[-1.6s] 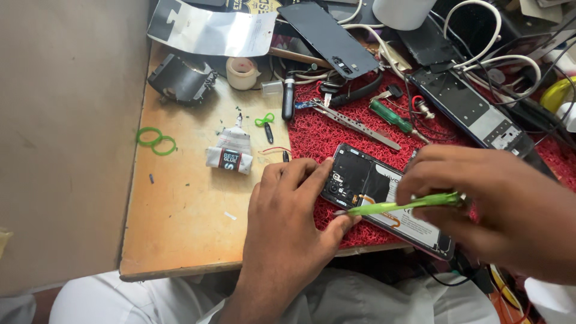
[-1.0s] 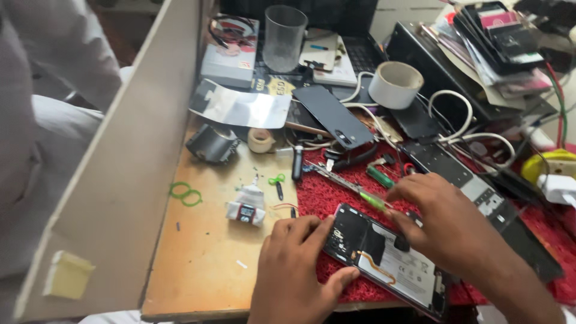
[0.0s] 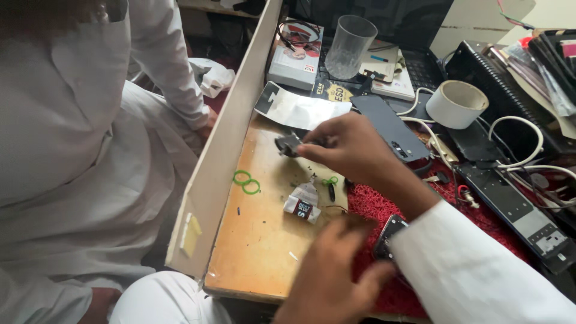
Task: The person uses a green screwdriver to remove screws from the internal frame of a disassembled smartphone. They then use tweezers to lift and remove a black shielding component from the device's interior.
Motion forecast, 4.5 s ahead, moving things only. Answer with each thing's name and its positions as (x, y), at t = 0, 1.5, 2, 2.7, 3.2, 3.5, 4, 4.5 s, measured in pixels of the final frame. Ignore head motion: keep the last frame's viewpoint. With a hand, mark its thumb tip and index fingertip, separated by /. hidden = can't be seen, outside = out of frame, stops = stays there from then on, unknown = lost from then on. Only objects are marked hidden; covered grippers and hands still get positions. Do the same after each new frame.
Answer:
curved black metal piece: (295, 145) (419, 215) (446, 231) (416, 218) (416, 235) (414, 232) (398, 235) (399, 231)
left hand: (386, 271)/(372, 224) (374, 255)/(370, 231) (375, 261)/(371, 239) (372, 265)/(365, 243) (368, 265)/(361, 240) (369, 265)/(363, 242) (367, 267)/(358, 237) (367, 267)/(355, 236)
right hand: (303, 153)/(306, 143) (429, 245)/(434, 227) (456, 267)/(462, 243) (427, 253)/(432, 232) (426, 274)/(429, 253) (428, 274)/(428, 253) (412, 279)/(410, 256) (444, 286)/(418, 256)

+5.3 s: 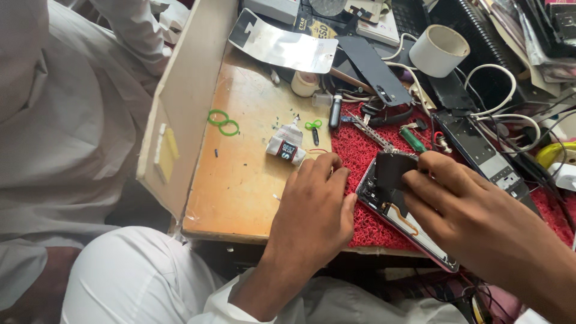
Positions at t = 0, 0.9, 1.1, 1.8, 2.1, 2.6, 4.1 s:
green precision screwdriver: (466, 183) (466, 183) (466, 183) (466, 183) (466, 183) (419, 173) (415, 170)
curved black metal piece: (394, 171) (376, 177) (387, 176) (420, 163) (354, 176) (321, 161) (301, 171)
left hand: (355, 198)/(347, 172) (352, 199)/(345, 173) (351, 200)/(345, 174) (360, 200)/(355, 172) (321, 183)/(353, 141) (339, 163)/(332, 132) (375, 208)/(372, 136)
right hand: (437, 218)/(413, 191) (428, 229)/(403, 200) (435, 229)/(409, 200) (443, 213)/(439, 186) (364, 215)/(385, 201) (427, 188)/(433, 181) (419, 172)/(425, 161)

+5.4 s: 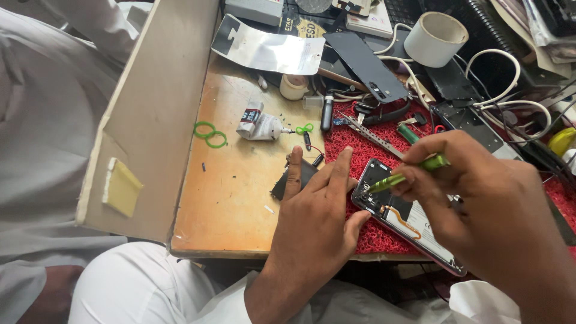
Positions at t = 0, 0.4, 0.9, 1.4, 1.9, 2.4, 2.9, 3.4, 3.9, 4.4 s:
green precision screwdriver: (403, 176) (400, 176) (402, 174) (404, 176) (420, 169) (416, 168) (414, 169) (410, 166) (426, 163) (418, 167)
left hand: (368, 216)/(345, 149) (368, 217)/(346, 152) (368, 217)/(348, 156) (364, 217)/(347, 160) (366, 217)/(352, 169) stops
right hand: (406, 177)/(414, 161) (404, 179)/(411, 165) (399, 176)/(407, 162) (385, 181)/(387, 159) (421, 177)/(420, 158) (416, 174)/(417, 154) (408, 177)/(413, 152) (403, 166)/(404, 148) (423, 167)/(421, 148) (418, 172)/(415, 152)

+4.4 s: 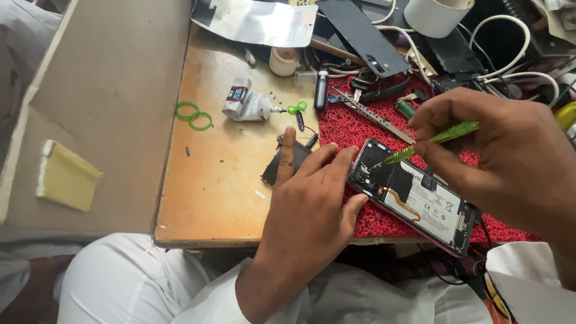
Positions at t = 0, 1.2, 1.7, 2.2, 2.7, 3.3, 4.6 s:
green precision screwdriver: (423, 146) hidden hidden (434, 132) stops
curved black metal piece: (283, 164) (283, 164) (283, 164) (283, 164) (283, 164) (283, 164) (301, 169)
metal tweezers: (374, 118) (361, 105) (409, 121) (399, 164) (395, 164) (393, 164) (381, 167)
left hand: (362, 202)/(349, 146) (366, 199)/(350, 144) (382, 160)/(364, 114) (381, 201)/(366, 131) (379, 199)/(363, 131) (380, 201)/(363, 132) (315, 183)/(307, 140)
right hand: (422, 151)/(420, 130) (372, 124)/(374, 106) (414, 135)/(410, 120) (414, 179)/(405, 158) (409, 176)/(399, 159) (406, 176)/(396, 160) (394, 185)/(392, 161)

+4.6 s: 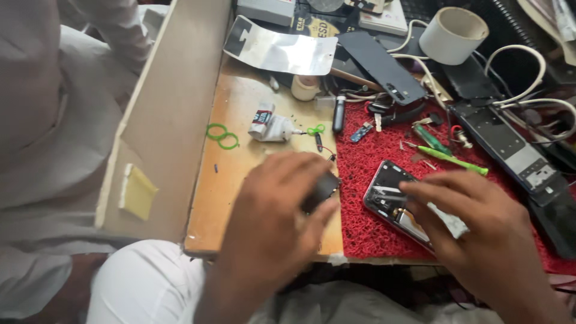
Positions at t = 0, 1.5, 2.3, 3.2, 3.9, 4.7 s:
green precision screwdriver: (448, 159) (448, 159) (453, 158) (501, 118) (431, 194) (422, 186)
curved black metal piece: (319, 190) (299, 178) stops
metal tweezers: (396, 193) (433, 220) (505, 167) (453, 151) stops
left hand: (332, 205)/(325, 165) (373, 215)/(367, 200) (381, 223)/(369, 182) (385, 224)/(374, 155) (382, 226)/(362, 149) (378, 223)/(371, 187)
right hand: (408, 209)/(406, 186) (433, 239)/(428, 221) (457, 173)/(461, 155) (509, 128)/(505, 122) (431, 190)/(440, 172) (409, 180)/(428, 156)

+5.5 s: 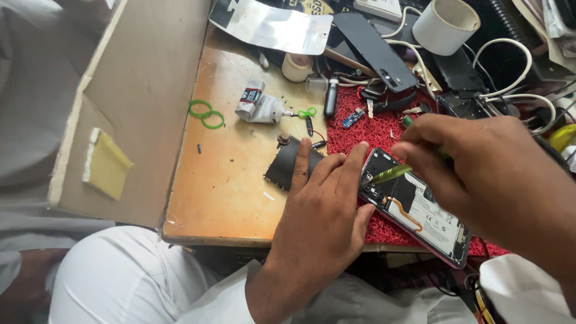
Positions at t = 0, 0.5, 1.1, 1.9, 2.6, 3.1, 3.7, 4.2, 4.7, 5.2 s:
green precision screwdriver: (405, 168) (414, 167) (413, 162) (443, 184) (433, 176) (419, 181) (423, 179) (447, 194) (441, 192) (441, 194)
left hand: (371, 211)/(362, 144) (369, 210)/(360, 145) (368, 211)/(359, 149) (368, 211)/(364, 160) stops
right hand: (408, 164)/(410, 151) (409, 162)/(404, 144) (392, 172)/(392, 141) (437, 186)/(436, 169) (421, 177)/(423, 155) (409, 192)/(404, 161) (405, 177)/(412, 153) (438, 186)/(439, 168) (432, 186)/(434, 166) (432, 186)/(433, 170)

